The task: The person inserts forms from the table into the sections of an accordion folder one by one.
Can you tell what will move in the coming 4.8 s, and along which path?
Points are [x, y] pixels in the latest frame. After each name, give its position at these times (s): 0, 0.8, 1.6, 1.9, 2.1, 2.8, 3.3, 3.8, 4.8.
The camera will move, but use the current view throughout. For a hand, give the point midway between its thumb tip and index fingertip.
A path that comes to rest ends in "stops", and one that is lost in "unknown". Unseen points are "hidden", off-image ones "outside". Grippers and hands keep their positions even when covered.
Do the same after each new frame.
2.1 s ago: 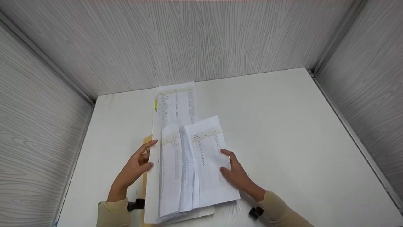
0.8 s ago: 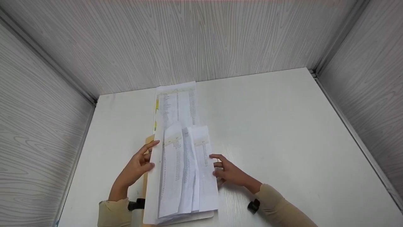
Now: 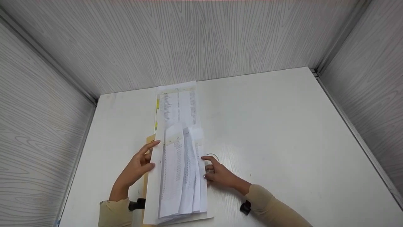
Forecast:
printed form with yellow-green stripe: [178, 107] [178, 107] [178, 107] [178, 107] [178, 107] [178, 107] [177, 107] [191, 107] [203, 113]
right hand: [200, 163] [201, 161] [205, 132] [203, 127] [201, 126] [200, 125] [200, 125] [214, 126] [224, 123]

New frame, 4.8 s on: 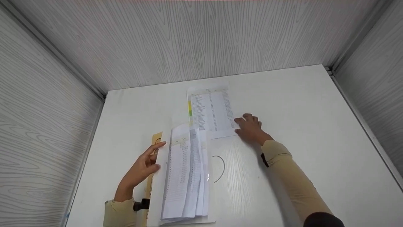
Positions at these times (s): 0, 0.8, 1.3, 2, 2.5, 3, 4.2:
printed form with yellow-green stripe: [212, 111] [234, 123] [245, 131] [244, 131] [244, 133] [246, 134] hidden
right hand: [233, 122] [257, 137] [269, 144] [256, 123] [257, 124] [260, 123] unknown

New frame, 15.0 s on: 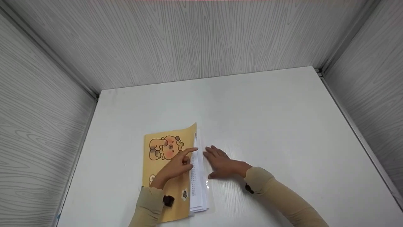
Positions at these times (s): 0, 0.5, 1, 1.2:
left hand: [192, 154] [199, 156] [202, 157] unknown

